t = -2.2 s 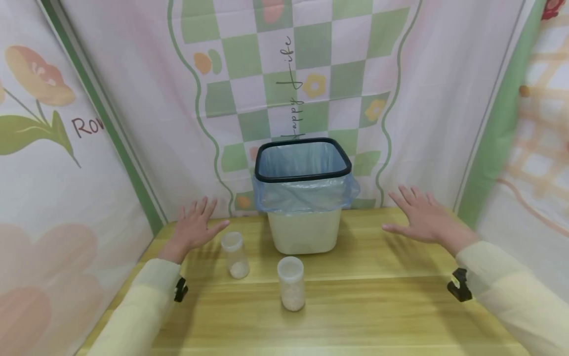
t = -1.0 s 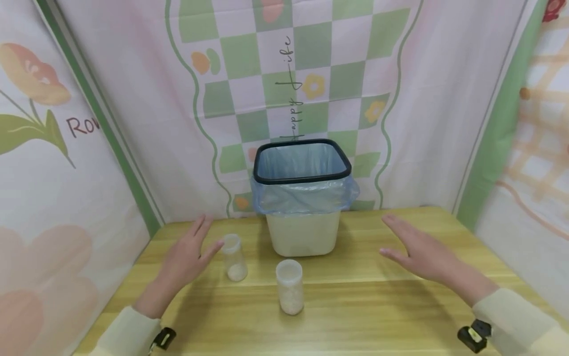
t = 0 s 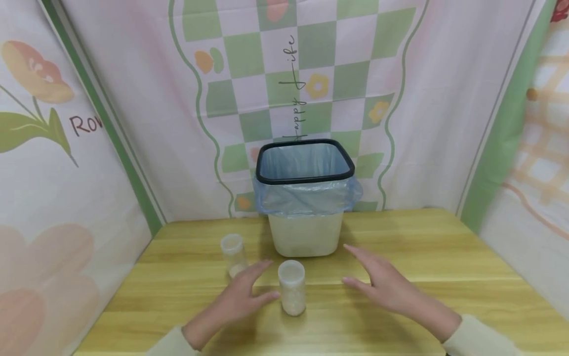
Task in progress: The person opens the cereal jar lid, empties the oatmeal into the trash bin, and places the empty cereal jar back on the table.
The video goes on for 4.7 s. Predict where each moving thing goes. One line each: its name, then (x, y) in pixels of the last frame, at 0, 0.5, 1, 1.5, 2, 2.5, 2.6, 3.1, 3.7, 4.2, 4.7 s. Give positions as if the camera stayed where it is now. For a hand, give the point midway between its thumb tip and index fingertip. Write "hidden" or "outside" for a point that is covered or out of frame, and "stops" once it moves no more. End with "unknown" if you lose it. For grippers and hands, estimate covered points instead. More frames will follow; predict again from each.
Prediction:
clear plastic cereal jar: (293, 293) (293, 293) (293, 292) (293, 292) (295, 292) (297, 293) (298, 292) (302, 290) (303, 291) (302, 296) (301, 306)
round translucent jar lid: (291, 271) (291, 271) (291, 270) (291, 270) (295, 271) (303, 271) (306, 270) (313, 267) (318, 270) (317, 272) (312, 280)
left hand: (287, 276) (297, 284) (304, 288) (307, 290) (312, 290) (313, 292) (314, 292) (317, 290) (320, 292) (320, 295) (316, 305)
right hand: (356, 261) (339, 271) (326, 275) (318, 277) (316, 276) (318, 274) (318, 273) (322, 270) (327, 270) (325, 273) (321, 281)

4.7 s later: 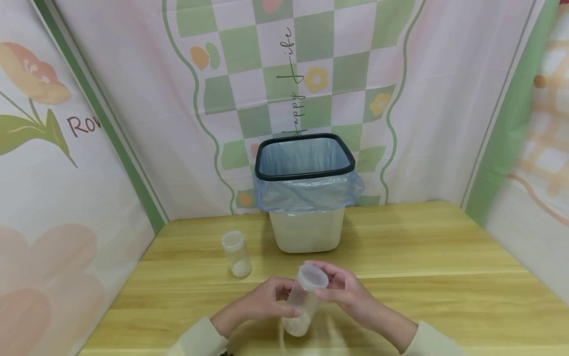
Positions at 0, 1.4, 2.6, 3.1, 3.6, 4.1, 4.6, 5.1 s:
clear plastic cereal jar: (302, 304) (303, 293) (301, 303) (301, 288) (303, 288) (303, 292) (301, 295) (299, 303)
round translucent jar lid: (313, 277) (314, 268) (307, 277) (306, 262) (311, 265) (314, 270) (309, 273) (309, 276)
left hand: (318, 302) (319, 292) (315, 304) (315, 289) (318, 291) (319, 294) (317, 297) (314, 302)
right hand: (322, 278) (326, 272) (322, 276) (326, 267) (325, 269) (324, 271) (320, 274) (321, 278)

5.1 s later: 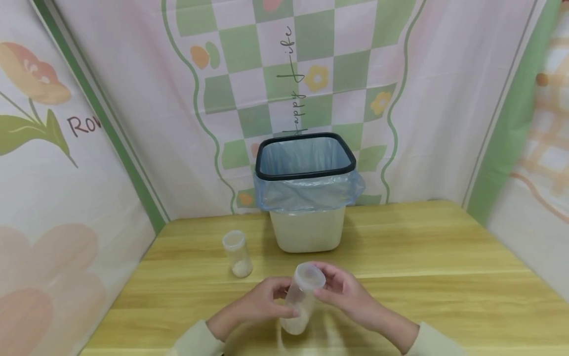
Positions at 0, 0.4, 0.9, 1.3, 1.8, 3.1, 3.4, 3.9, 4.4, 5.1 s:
clear plastic cereal jar: (300, 303) (301, 303) (302, 293) (302, 291) (302, 293) (306, 300) stops
round translucent jar lid: (310, 276) (310, 276) (312, 267) (312, 267) (314, 271) (309, 273) (312, 266) (326, 255) (340, 249) (357, 250)
right hand: (322, 278) (324, 277) (328, 269) (323, 269) (322, 271) (320, 273) (323, 267) (337, 256) (348, 250) (365, 251)

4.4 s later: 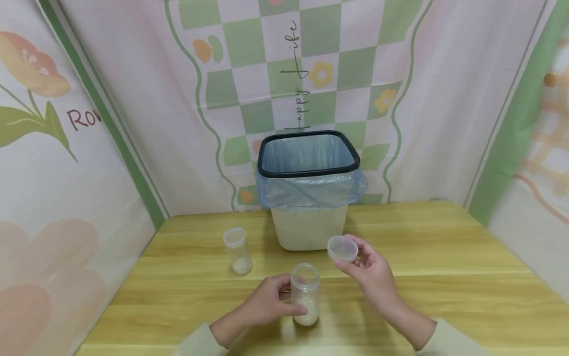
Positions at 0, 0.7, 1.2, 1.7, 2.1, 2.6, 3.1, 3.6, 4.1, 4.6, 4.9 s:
round translucent jar lid: (342, 248) (359, 250) (363, 252) (364, 250) (362, 249) (362, 252) (364, 255) (361, 260) stops
right hand: (351, 249) (367, 250) (372, 252) (373, 250) (370, 247) (368, 250) (369, 255) stops

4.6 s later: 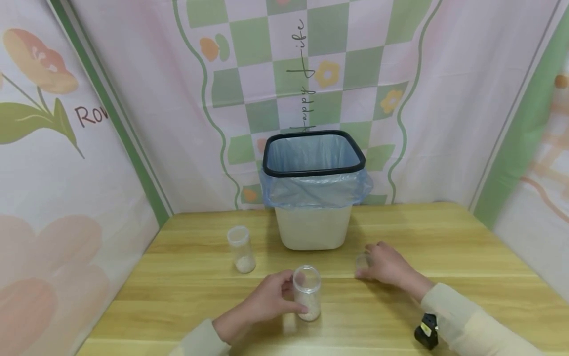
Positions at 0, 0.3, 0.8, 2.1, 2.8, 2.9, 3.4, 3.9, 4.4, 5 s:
clear plastic cereal jar: (308, 294) (307, 294) (307, 293) (309, 290) (312, 285) (312, 285) (313, 284) (313, 284) (315, 281) (324, 277)
left hand: (319, 295) (318, 289) (318, 283) (315, 279) (313, 275) (312, 275) (312, 276) (312, 277) (308, 273) (295, 247)
right hand: (373, 261) (373, 259) (360, 268) (342, 285) (330, 282) (328, 282) (322, 284) (322, 286) (325, 282) (334, 277)

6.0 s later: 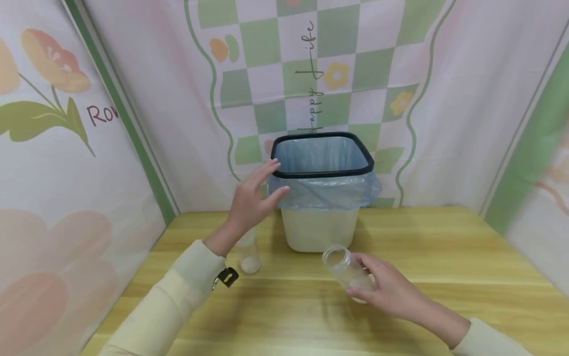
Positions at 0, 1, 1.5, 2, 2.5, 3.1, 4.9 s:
clear plastic cereal jar: (349, 274) (365, 259) (375, 239) (389, 208) (391, 168) (374, 133) (337, 142)
left hand: (295, 178) (305, 167) stops
right hand: (358, 276) (374, 263) (385, 245) (397, 218) (402, 176) (389, 145) (360, 140)

